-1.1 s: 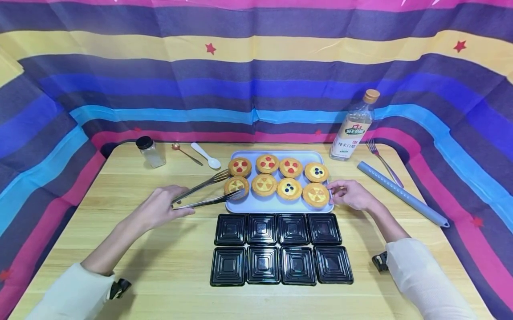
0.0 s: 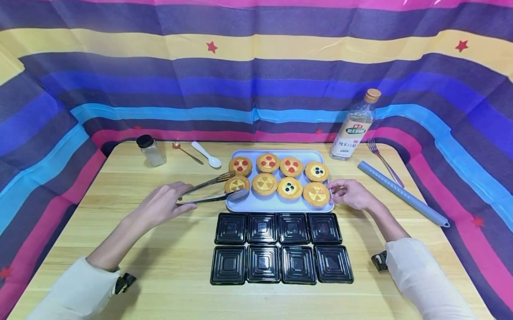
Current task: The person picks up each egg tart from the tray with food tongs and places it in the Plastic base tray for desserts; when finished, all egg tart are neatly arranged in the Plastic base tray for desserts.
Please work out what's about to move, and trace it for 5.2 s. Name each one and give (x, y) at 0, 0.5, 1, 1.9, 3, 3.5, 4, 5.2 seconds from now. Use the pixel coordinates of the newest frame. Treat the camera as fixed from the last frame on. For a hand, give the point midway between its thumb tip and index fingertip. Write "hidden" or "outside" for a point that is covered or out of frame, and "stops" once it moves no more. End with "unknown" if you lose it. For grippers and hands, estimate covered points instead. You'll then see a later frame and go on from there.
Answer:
metal food tongs: (206, 192) (204, 193) (199, 208) (196, 233) (194, 220) (215, 198) (235, 188) (237, 187)
egg tart with yellow fruit: (236, 187) (235, 188) (231, 199) (231, 226) stops
left hand: (190, 199) (186, 201) (177, 218) (174, 242) (175, 228) (197, 206) (217, 195) (223, 192)

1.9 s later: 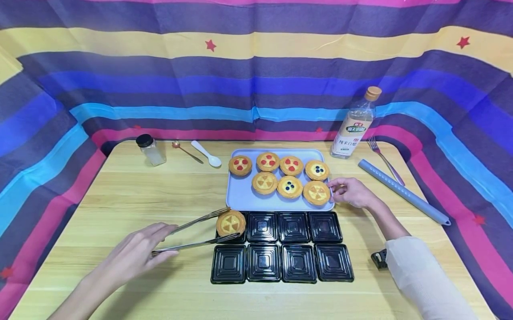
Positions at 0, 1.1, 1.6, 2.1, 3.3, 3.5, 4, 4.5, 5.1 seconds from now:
metal food tongs: (196, 233) (194, 219) (215, 197) (235, 187) (237, 186) (237, 186) (236, 186) (234, 195) (230, 221)
egg tart with yellow fruit: (265, 183) (265, 183) (265, 183) (265, 183) (264, 183) (264, 183) (264, 183) (264, 191) (264, 217)
left hand: (174, 242) (174, 228) (197, 205) (217, 194) (222, 191) (222, 191) (219, 193) (215, 201) (211, 226)

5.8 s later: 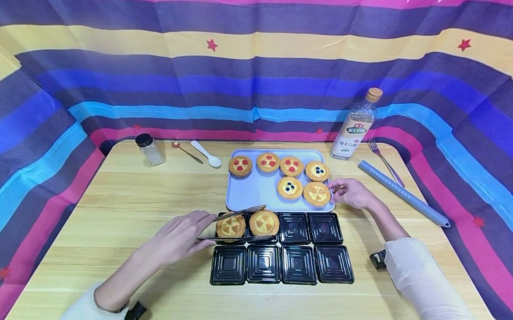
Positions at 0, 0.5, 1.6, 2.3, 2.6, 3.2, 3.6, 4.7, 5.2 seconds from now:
metal food tongs: (231, 227) (230, 222) (217, 172) (218, 169) (218, 170) (219, 167) (220, 170) (251, 200) (268, 217)
egg tart with red fruit: (240, 165) (240, 165) (240, 165) (240, 165) (240, 165) (241, 164) (245, 164) (283, 198) (298, 219)
left hand: (212, 231) (211, 226) (199, 180) (200, 176) (200, 176) (200, 175) (202, 176) (232, 204) (250, 220)

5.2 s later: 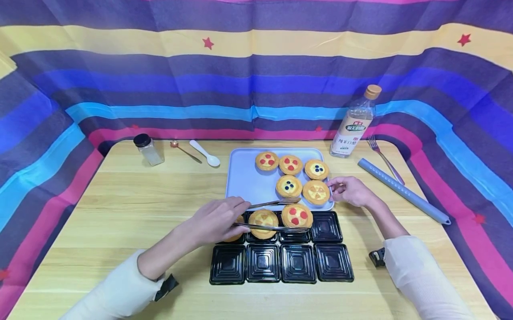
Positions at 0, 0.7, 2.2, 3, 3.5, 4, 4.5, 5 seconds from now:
metal food tongs: (266, 216) (270, 221) (244, 170) (245, 163) (245, 163) (244, 163) (243, 168) (256, 182)
egg tart with red fruit: (267, 161) (267, 161) (267, 161) (267, 161) (267, 161) (266, 159) (269, 164) (285, 179)
left hand: (248, 220) (251, 227) (228, 178) (229, 170) (230, 169) (228, 168) (226, 174) (237, 187)

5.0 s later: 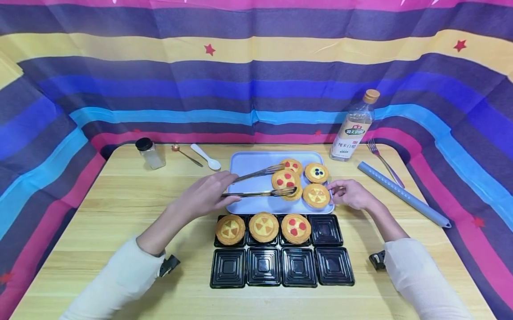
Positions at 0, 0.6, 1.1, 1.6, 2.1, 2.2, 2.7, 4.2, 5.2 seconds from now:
metal food tongs: (256, 185) (289, 209) (302, 223) (304, 223) (303, 224) (301, 221) (277, 196) (264, 192) (233, 205)
egg tart with red fruit: (285, 182) (321, 211) (329, 225) stops
egg tart with blueberries: (292, 195) (292, 195) (292, 195) (292, 195) (292, 195) (292, 195) (292, 195) (289, 189) (269, 199)
left hand: (237, 189) (270, 212) (281, 229) (284, 230) (285, 228) (282, 225) (262, 201) (246, 198) (213, 212)

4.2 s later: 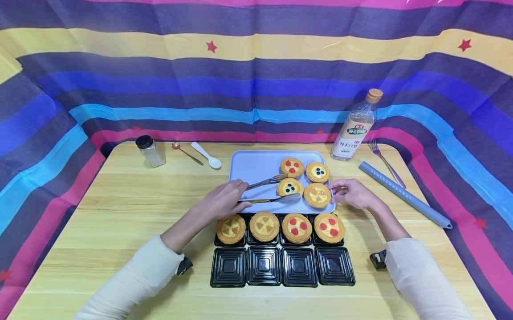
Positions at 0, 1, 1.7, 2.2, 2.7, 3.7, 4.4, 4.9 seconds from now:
metal food tongs: (265, 191) (234, 204) (196, 253) (187, 269) (184, 273) (192, 266) (240, 205) (263, 171)
egg tart with blueberries: (290, 188) (271, 198) (242, 243) (235, 259) (231, 264) stops
left hand: (247, 198) (214, 211) (175, 262) (169, 279) (167, 283) (175, 272) (224, 212) (247, 177)

